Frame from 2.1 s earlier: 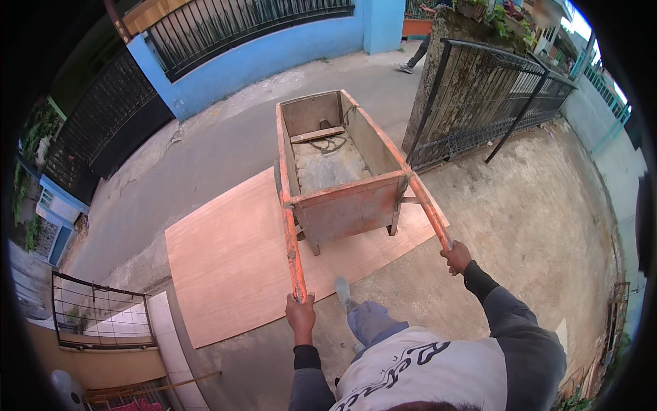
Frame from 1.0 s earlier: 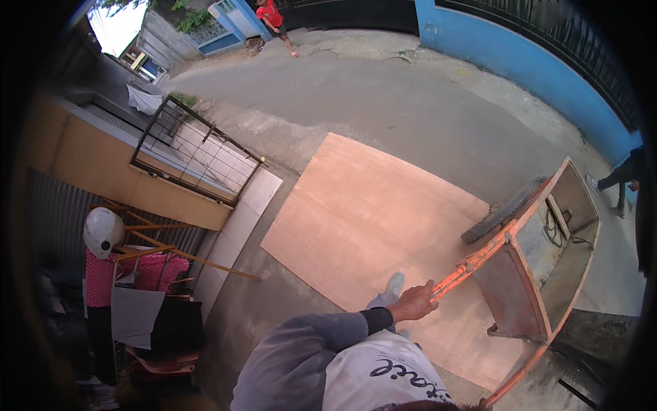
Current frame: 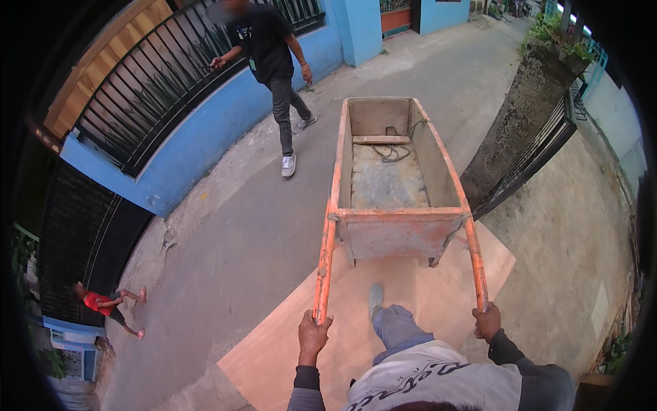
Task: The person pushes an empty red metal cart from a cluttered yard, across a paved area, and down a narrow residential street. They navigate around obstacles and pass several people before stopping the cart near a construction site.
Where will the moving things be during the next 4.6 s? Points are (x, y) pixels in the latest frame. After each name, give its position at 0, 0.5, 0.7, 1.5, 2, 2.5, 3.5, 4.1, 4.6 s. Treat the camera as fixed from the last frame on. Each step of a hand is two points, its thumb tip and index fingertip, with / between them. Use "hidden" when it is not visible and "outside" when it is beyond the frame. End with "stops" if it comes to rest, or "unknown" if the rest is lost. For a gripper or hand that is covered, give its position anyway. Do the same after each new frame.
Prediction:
red metal handcart: (392, 190) (382, 120) (380, 112) (359, 63) (358, 46) (359, 38) (376, 24) (378, 17) (381, 11)
left hand: (332, 317)/(319, 321) (355, 202)/(339, 207) (354, 178)/(342, 182) (323, 100)/(317, 104) (322, 74)/(318, 76) (322, 61)/(319, 63) (352, 37)/(349, 38) (359, 28)/(357, 28) (360, 19)/(358, 21)
right hand: (477, 312)/(481, 310) (475, 201)/(479, 200) (465, 179)/(469, 180) (403, 102)/(407, 105) (387, 74)/(392, 77) (378, 52)/(383, 53) (392, 35)/(396, 36) (394, 27)/(397, 29) (392, 20)/(395, 22)

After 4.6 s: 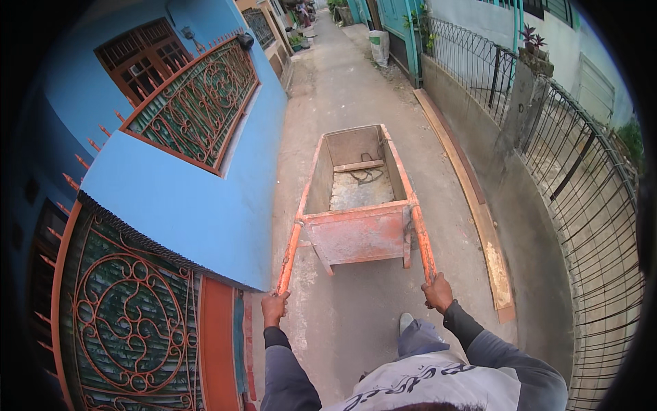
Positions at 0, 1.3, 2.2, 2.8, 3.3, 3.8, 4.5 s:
red metal handcart: (359, 198) (357, 80) (344, 59) (338, 50) (335, 41) (328, 38) (323, 32)
left hand: (287, 292)/(282, 296) (330, 108)/(326, 112) (330, 77)/(325, 81) (331, 57)/(327, 61) (329, 48)/(326, 50) (320, 49)/(317, 51) (311, 43)/(309, 44)
right hand: (424, 285)/(434, 282) (404, 104)/(410, 107) (381, 72)/(385, 73) (372, 56)/(376, 58) (365, 46)/(368, 47) (352, 45)/(355, 45) (341, 38)/(344, 38)

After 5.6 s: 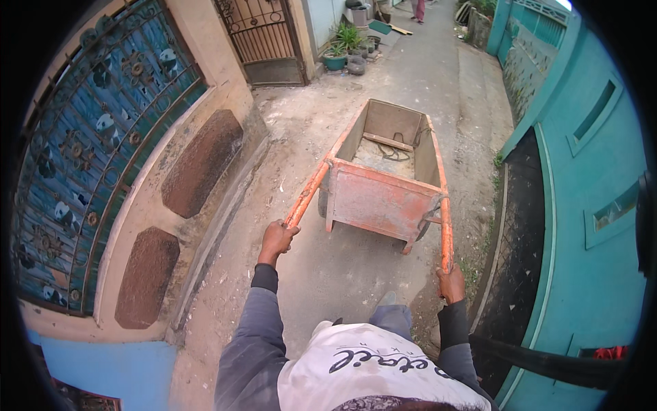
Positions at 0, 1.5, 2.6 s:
red metal handcart: (385, 175) (395, 92) (347, 74)
left hand: (298, 228)/(290, 233) (386, 172)/(373, 176) (373, 133)/(365, 137)
right hand: (440, 269)/(448, 269) (475, 140)/(476, 138) (426, 92)/(427, 89)

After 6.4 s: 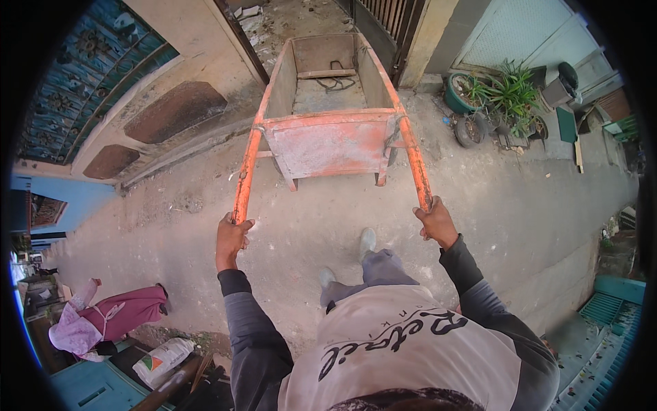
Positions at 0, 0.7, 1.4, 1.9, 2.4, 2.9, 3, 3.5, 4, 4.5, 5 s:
red metal handcart: (328, 111) (294, 152) (287, 148) (289, 154) (293, 157) (293, 161) (298, 162) (310, 188) (313, 222) (316, 247) (318, 253)
left hand: (253, 222)/(244, 219) (239, 229)/(230, 223) (238, 203)/(233, 209) (234, 188)/(231, 193) (233, 186)/(228, 192) (248, 225)/(243, 229) (251, 231)/(245, 233) (257, 267)/(247, 259) (269, 309)/(256, 302) (258, 321)/(246, 313) (243, 333)/(237, 326)
right hand: (417, 209)/(428, 209) (396, 246)/(404, 240) (399, 223)/(406, 222) (407, 204)/(411, 207) (410, 201)/(414, 206) (400, 233)/(406, 233) (403, 235)/(409, 235) (404, 264)/(412, 260) (407, 306)/(414, 298) (393, 331)/(402, 321) (378, 348)/(388, 343)

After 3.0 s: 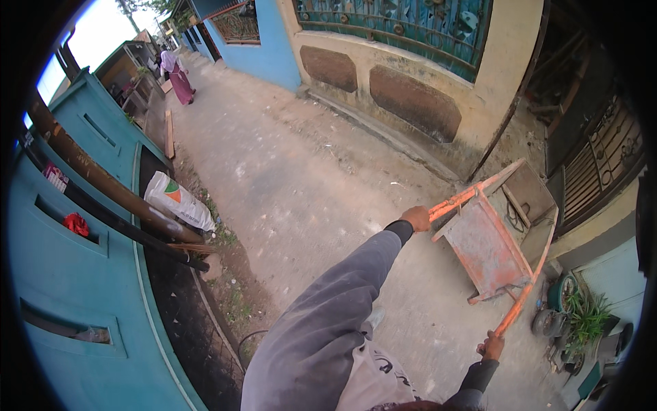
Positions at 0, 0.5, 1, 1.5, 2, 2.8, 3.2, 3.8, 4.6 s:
red metal handcart: (498, 229) (492, 249) (478, 267) (467, 281) (468, 285) (471, 257) (474, 252) (487, 254) (521, 232)
left hand: (426, 229)/(419, 225) (402, 251)/(398, 240) (367, 284)/(362, 270) (346, 282)/(344, 267) (331, 275)/(330, 265) (349, 239)/(350, 229) (363, 278)/(362, 264) (376, 277)/(372, 266) (420, 263)/(414, 251)
right hand: (490, 331)/(492, 335) (470, 351)/(475, 354) (442, 381)/(450, 380) (417, 389)/(426, 389) (401, 390)/(408, 394) (396, 359)/(401, 366) (426, 381)/(429, 385) (441, 376)/(447, 381) (485, 349)/(492, 351)

